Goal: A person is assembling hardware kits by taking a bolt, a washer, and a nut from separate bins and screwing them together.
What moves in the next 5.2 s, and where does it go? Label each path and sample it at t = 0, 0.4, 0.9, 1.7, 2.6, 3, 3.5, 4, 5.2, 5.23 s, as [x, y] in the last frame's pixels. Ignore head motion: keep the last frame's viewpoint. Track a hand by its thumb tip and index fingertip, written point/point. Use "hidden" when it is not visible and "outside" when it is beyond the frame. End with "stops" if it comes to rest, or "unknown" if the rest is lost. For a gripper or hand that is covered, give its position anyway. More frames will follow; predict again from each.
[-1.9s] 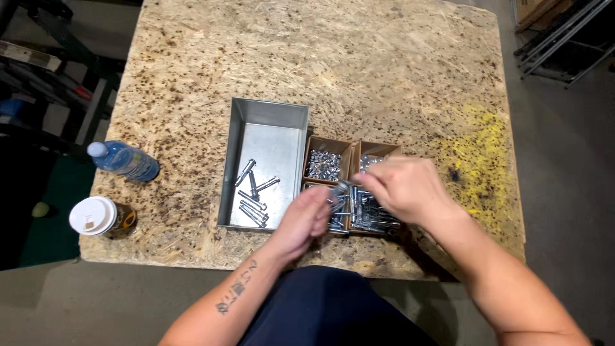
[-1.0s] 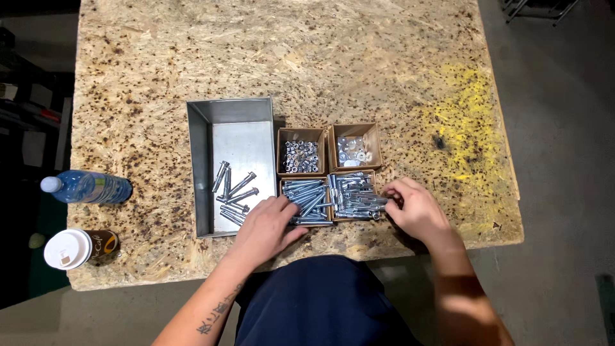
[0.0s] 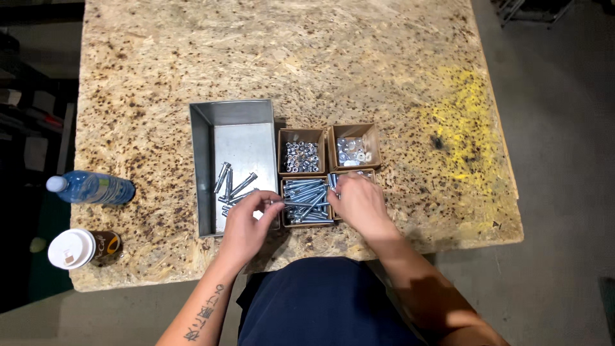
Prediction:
steel bolt: [276, 204] [287, 184] [286, 189] [278, 219] [306, 190] [315, 182] [304, 188] [278, 199] [258, 191] [259, 191]
metal anchor sleeve: [332, 183] [331, 176] [317, 190] [278, 219] [305, 191] [313, 184] [302, 190] [276, 202] [256, 194] [257, 194]
flat steel washer: hidden hidden hidden hidden [341, 144] [325, 170] [310, 182] [283, 193] [264, 184] [264, 184]
left hand: [284, 207]/[282, 200] [266, 186]/[269, 182] [262, 188]/[267, 185] [277, 195]/[291, 216] [296, 189]/[311, 196] [307, 180]/[318, 186] [296, 185]/[305, 194] [271, 199]/[273, 205] [252, 194]/[254, 200] [251, 195]/[253, 201]
right hand: [329, 197]/[340, 198] [338, 194]/[344, 195] [330, 191]/[324, 188] [351, 146]/[349, 140] [347, 147]/[343, 150] [329, 173]/[325, 171] [309, 193]/[311, 176] [305, 149]/[307, 152] [310, 150]/[312, 153] [310, 150]/[312, 154]

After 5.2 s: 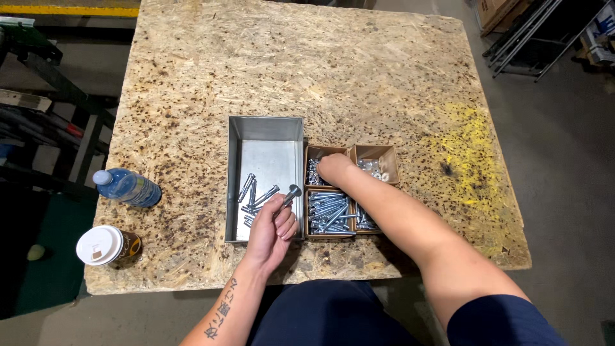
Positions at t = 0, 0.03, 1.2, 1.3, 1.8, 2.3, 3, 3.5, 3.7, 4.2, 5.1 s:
steel bolt: [289, 197] [290, 197] [306, 195] [314, 198] [345, 203] [344, 210] [334, 209] [313, 192] hidden hidden hidden
metal anchor sleeve: [287, 199] [288, 199] [304, 197] [312, 200] [343, 204] [341, 212] [332, 211] [312, 193] hidden hidden hidden
flat steel washer: [295, 190] [295, 190] [311, 191] [319, 194] [352, 201] [347, 202] [341, 205] [318, 186] hidden hidden hidden
steel hex nut: hidden hidden [381, 153] [361, 177] [365, 196] [355, 204] [347, 202] [320, 185] hidden hidden hidden
metal anchor sleeve: hidden hidden hidden hidden hidden hidden hidden hidden hidden [392, 218] [389, 205]
left hand: [283, 200]/[285, 205] [282, 200]/[284, 206] [297, 198]/[298, 201] [303, 199]/[306, 201] [337, 202]/[342, 206] [341, 205]/[343, 212] [333, 203]/[339, 212] [306, 194]/[312, 200] [273, 199]/[269, 202] [314, 208]/[310, 200] [320, 204]/[322, 202]
right hand: [326, 170]/[328, 173] [326, 170]/[328, 173] [382, 157]/[383, 149] [366, 176]/[364, 165] [367, 197]/[362, 192] [355, 206]/[365, 198] [347, 201]/[363, 203] [361, 185]/[377, 202] [405, 211]/[403, 208] [402, 227]/[398, 216] [397, 213]/[398, 205]

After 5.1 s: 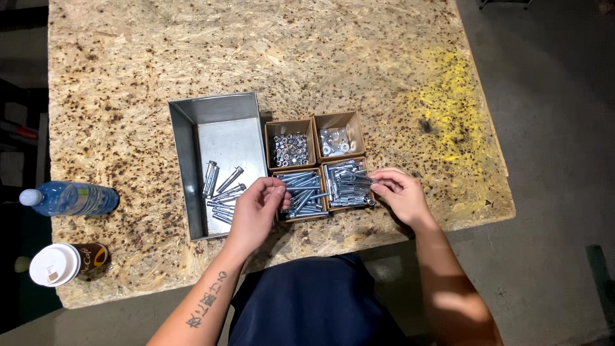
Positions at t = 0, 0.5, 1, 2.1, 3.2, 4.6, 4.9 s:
steel bolt: [293, 189] [317, 178] [324, 179] [275, 206] [286, 177] [259, 184] [266, 182]
metal anchor sleeve: [361, 179] [361, 174] [355, 179] [274, 206] [284, 179] [258, 187] [265, 185]
flat steel washer: hidden hidden hidden hidden [288, 167] [264, 177] [270, 175]
left hand: [283, 192]/[285, 189] [298, 180]/[302, 177] [302, 180]/[307, 177] [261, 192]/[271, 207] [275, 174]/[277, 188] [250, 181]/[251, 200] [255, 180]/[259, 194]
right hand: [371, 187]/[371, 178] [371, 182]/[371, 174] [366, 185]/[367, 175] [337, 144]/[339, 143] [294, 170]/[292, 170] [294, 154]/[297, 152] [279, 166]/[271, 151]

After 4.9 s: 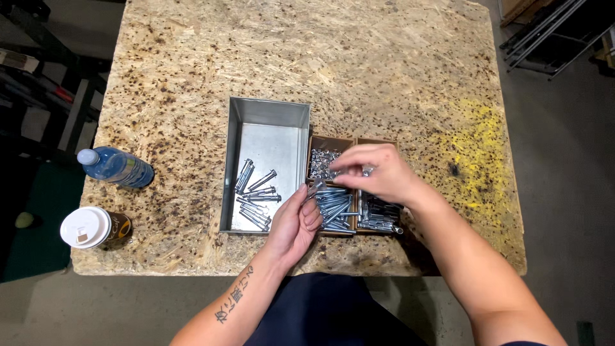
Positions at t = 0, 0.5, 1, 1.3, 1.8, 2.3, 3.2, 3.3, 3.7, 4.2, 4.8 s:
steel bolt: [313, 189] [334, 200] [334, 203] [334, 204] [334, 205] [296, 184] hidden hidden hidden hidden hidden
metal anchor sleeve: [311, 192] [331, 202] [332, 205] [332, 206] [332, 206] [294, 185] hidden hidden hidden hidden hidden
flat steel washer: [318, 184] [339, 196] [339, 200] [339, 202] [321, 191] [304, 181] hidden hidden hidden hidden hidden
steel hex nut: [332, 175] [345, 196] [346, 202] [346, 203] [342, 202] [306, 179] hidden hidden hidden hidden hidden
steel bolt: hidden hidden hidden hidden hidden hidden hidden hidden hidden [334, 201] [342, 214]
metal anchor sleeve: hidden hidden hidden hidden hidden hidden [410, 222] [411, 216] [404, 210] [380, 200] [346, 216]
left hand: [303, 185]/[304, 199] [322, 193]/[326, 208] [325, 193]/[339, 206] [327, 192]/[335, 209] [327, 191]/[335, 209] [287, 184]/[293, 205] [330, 227]/[321, 218] [328, 221]/[319, 218] [331, 224]/[322, 218] [317, 202]/[319, 198] [335, 196]/[351, 203]
right hand: [335, 177]/[330, 161] [344, 201]/[340, 196] [343, 204]/[360, 195] [349, 202]/[350, 191] [345, 197]/[359, 196] [375, 185]/[388, 188] [409, 230]/[411, 222] [413, 224]/[416, 217] [403, 216]/[405, 208] [400, 201]/[399, 194] [345, 221]/[349, 194]

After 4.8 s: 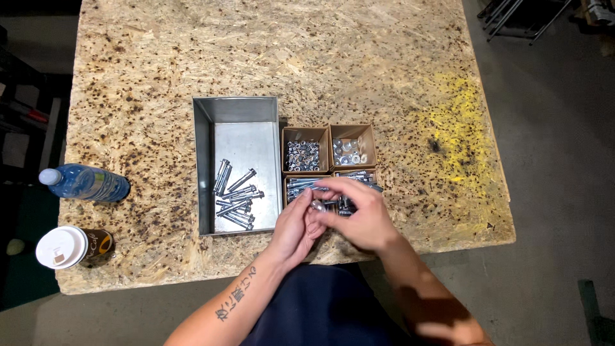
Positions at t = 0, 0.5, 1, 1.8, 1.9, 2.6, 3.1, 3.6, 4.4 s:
steel bolt: [316, 205] [297, 210] [295, 212] [300, 195] [302, 190] [283, 189] [268, 198] [280, 192] [295, 192]
metal anchor sleeve: [318, 206] [296, 210] [293, 212] [298, 196] [300, 191] [281, 193] [265, 201] [278, 195] [292, 195]
flat steel washer: hidden hidden hidden [334, 141] [321, 163] [288, 183] [272, 193] [286, 184] [300, 187]
left hand: [307, 187]/[324, 193] [288, 203]/[298, 205] [286, 208]/[291, 209] [286, 197]/[298, 192] [292, 195]/[298, 190] [275, 189]/[280, 197] [259, 199]/[262, 209] [273, 190]/[276, 200] [287, 186]/[290, 198]
right hand: [315, 211]/[317, 183] [348, 151]/[348, 149] [345, 146]/[347, 150] [338, 146]/[332, 144] [326, 164]/[323, 162] [311, 151]/[306, 148] [304, 152]/[306, 156] [304, 157]/[306, 159] [304, 185]/[294, 183]

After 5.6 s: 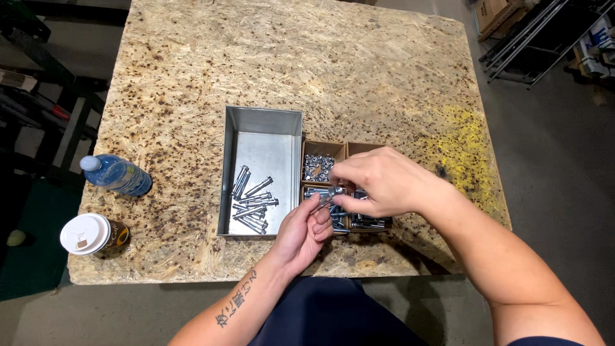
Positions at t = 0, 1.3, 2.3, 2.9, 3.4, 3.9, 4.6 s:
steel bolt: hidden hidden hidden [321, 198] [337, 211] [310, 215] [326, 192]
metal anchor sleeve: hidden hidden [387, 205] [373, 201] [344, 211] [309, 216] [324, 194]
left hand: [317, 193]/[329, 203] [318, 191]/[330, 201] [310, 212]/[303, 205] [307, 199]/[307, 193] [328, 201]/[344, 204] [303, 197]/[307, 217] [313, 187]/[320, 195]
right hand: [331, 197]/[344, 189] [348, 206]/[341, 183] [390, 216]/[391, 207] [377, 205]/[374, 198] [348, 212]/[347, 199] [363, 176]/[365, 172] [357, 176]/[354, 173]

